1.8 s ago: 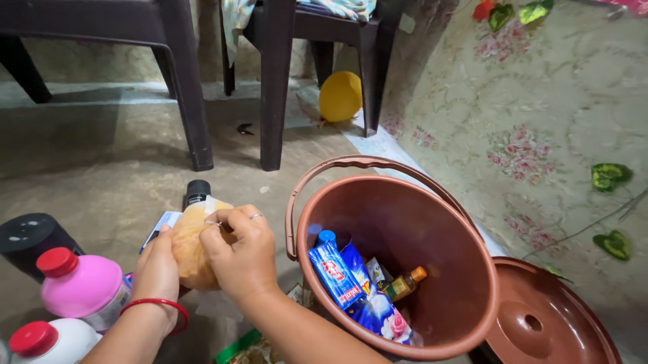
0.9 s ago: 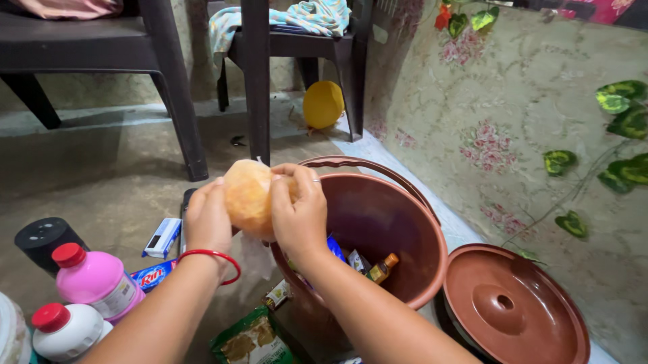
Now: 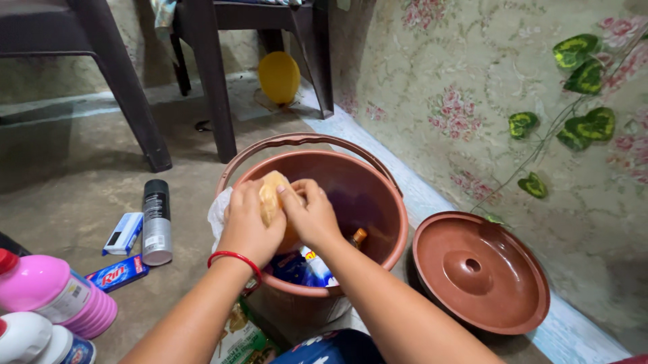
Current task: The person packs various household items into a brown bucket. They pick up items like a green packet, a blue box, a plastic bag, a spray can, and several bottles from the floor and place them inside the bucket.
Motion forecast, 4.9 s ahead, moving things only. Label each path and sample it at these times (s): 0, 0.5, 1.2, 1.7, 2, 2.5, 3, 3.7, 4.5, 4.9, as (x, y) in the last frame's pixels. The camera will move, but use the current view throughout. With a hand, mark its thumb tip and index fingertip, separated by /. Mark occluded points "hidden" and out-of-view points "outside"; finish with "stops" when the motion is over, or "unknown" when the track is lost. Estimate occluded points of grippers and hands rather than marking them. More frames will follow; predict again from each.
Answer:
clear plastic bag of orange-yellow contents: (273, 205) (295, 212) (341, 227) (341, 238) stops
small white and yellow box: (247, 275) (247, 275) (247, 275) (247, 275) (247, 275) (247, 275) (247, 275) (247, 275) (247, 275) (222, 267)
left hand: (280, 210)/(262, 177) (284, 238)/(287, 191) (288, 238)/(284, 193) (286, 236)/(286, 211) (282, 231)/(283, 206) (240, 227)/(239, 195) (184, 237)/(173, 210) (175, 276)/(182, 255) (191, 295)/(197, 270) (187, 301)/(198, 274)
right hand: (282, 189)/(292, 188) (289, 200)/(303, 187) (291, 216)/(296, 209) (292, 216)/(294, 213) (286, 208)/(284, 202) (239, 207)/(236, 188) (173, 231)/(161, 196) (178, 272)/(201, 241) (192, 286)/(215, 263) (186, 292)/(199, 278)

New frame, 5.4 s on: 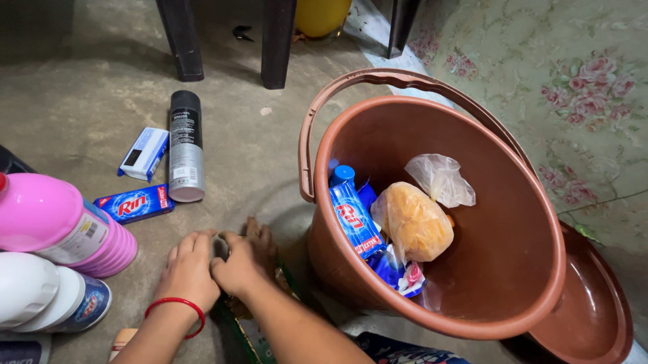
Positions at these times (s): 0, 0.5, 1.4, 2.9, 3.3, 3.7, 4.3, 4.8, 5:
small white and yellow box: (220, 248) (224, 253) (216, 239) (365, 156) (371, 173) (355, 184) hidden hidden hidden
left hand: (210, 266)/(212, 233) (216, 269)/(218, 232) (208, 253)/(197, 214) (347, 214)/(342, 158) (370, 235)/(361, 195) (371, 250)/(352, 217) (370, 235)/(357, 202) (325, 201)/(321, 157) (293, 204)/(276, 159)
right hand: (217, 263)/(223, 237) (224, 259)/(220, 237) (210, 245)/(208, 217) (354, 149)/(357, 115) (363, 173)/(372, 144) (361, 195)/(362, 164) (362, 186)/(355, 168) (359, 167)/(350, 155) (324, 176)/(309, 158)

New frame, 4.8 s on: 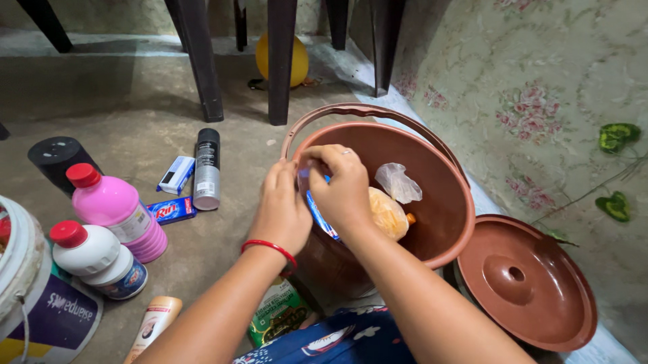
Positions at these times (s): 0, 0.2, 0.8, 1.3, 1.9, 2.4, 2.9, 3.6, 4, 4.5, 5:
green coriander powder packet: (277, 313) (277, 313) (277, 313) (277, 313) (277, 313) (277, 313) (260, 271) (251, 262) (243, 257) (231, 233) (202, 188)
left hand: (297, 192)/(294, 161) (276, 194)/(265, 164) (227, 210)/(214, 189) (213, 253)/(203, 233) (206, 265)/(203, 251) (200, 263)/(199, 247) (200, 257)/(195, 247) (208, 258)/(209, 259) (207, 252)/(196, 253) (209, 231)/(188, 228) (186, 194)/(168, 184)
right hand: (311, 163)/(305, 155) (285, 166)/(275, 154) (223, 201)/(214, 184) (213, 243)/(217, 225) (206, 262)/(216, 249) (196, 257)/(205, 244) (195, 255)/(194, 240) (195, 247)/(208, 223) (187, 240)/(200, 218) (188, 225)/(196, 206) (196, 199)/(236, 181)

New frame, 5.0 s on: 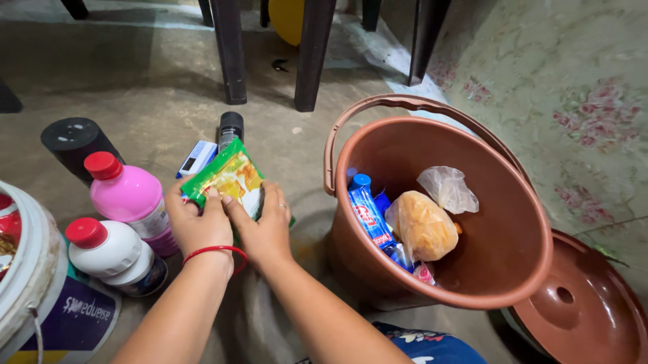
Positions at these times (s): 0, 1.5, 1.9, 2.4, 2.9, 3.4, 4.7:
green coriander powder packet: (233, 187) (291, 122) (336, 146) (403, 183) (402, 209) (395, 220) (401, 225)
left hand: (214, 192)/(195, 180) (250, 83)/(259, 67) (316, 131)/(295, 120) (393, 183)/(350, 140) (378, 190)/(376, 155) (374, 201)/(376, 196) (268, 178)/(261, 145)
right hand: (226, 200)/(268, 179) (311, 88)/(301, 113) (357, 104)/(356, 133) (418, 147)/(413, 165) (401, 167)/(407, 199) (387, 180)/(400, 181) (288, 161)/(270, 142)

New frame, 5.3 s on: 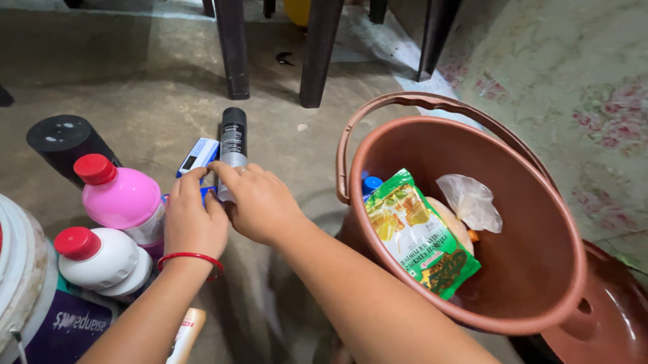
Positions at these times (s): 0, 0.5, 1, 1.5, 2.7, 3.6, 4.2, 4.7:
blue Rin detergent bar: (206, 194) (206, 194) (206, 194) (182, 202) (211, 166) (214, 153) (300, 139) (359, 143)
left hand: (211, 194)/(204, 170) (192, 189)/(180, 179) (198, 191)/(189, 180) (200, 196)/(191, 183) (218, 178)/(172, 167) (230, 144)/(196, 146) (327, 139)/(287, 133) (400, 149)/(345, 135)
right hand: (226, 203)/(215, 165) (201, 207)/(195, 189) (190, 228)/(185, 204) (191, 222)/(184, 200) (218, 191)/(222, 155) (230, 202)/(238, 162) (301, 193)/(300, 125) (362, 185)/(374, 128)

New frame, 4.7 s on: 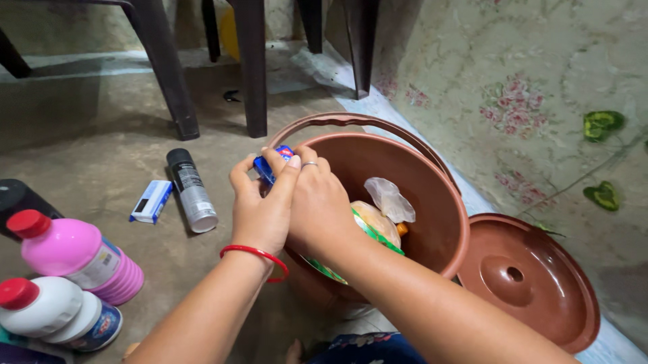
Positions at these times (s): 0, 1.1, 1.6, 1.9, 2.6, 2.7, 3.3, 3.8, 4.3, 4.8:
blue Rin detergent bar: (274, 163) (316, 177) (316, 184) (323, 189) (339, 202) stops
left hand: (292, 162)/(257, 158) (346, 192)/(303, 171) (339, 198)/(306, 175) (341, 200)/(312, 179) (324, 185)/(302, 147) (301, 176)/(278, 141) (215, 179)/(195, 157) (159, 196)/(142, 181) (140, 198)/(110, 195) (142, 205)/(121, 202)
right hand: (269, 198)/(269, 149) (305, 199)/(306, 165) (305, 207)/(304, 179) (307, 210)/(308, 182) (285, 183)/(291, 173) (266, 174)/(272, 163) (195, 192)/(198, 173) (156, 221)/(149, 194) (135, 239)/(127, 208) (139, 246)/(126, 225)

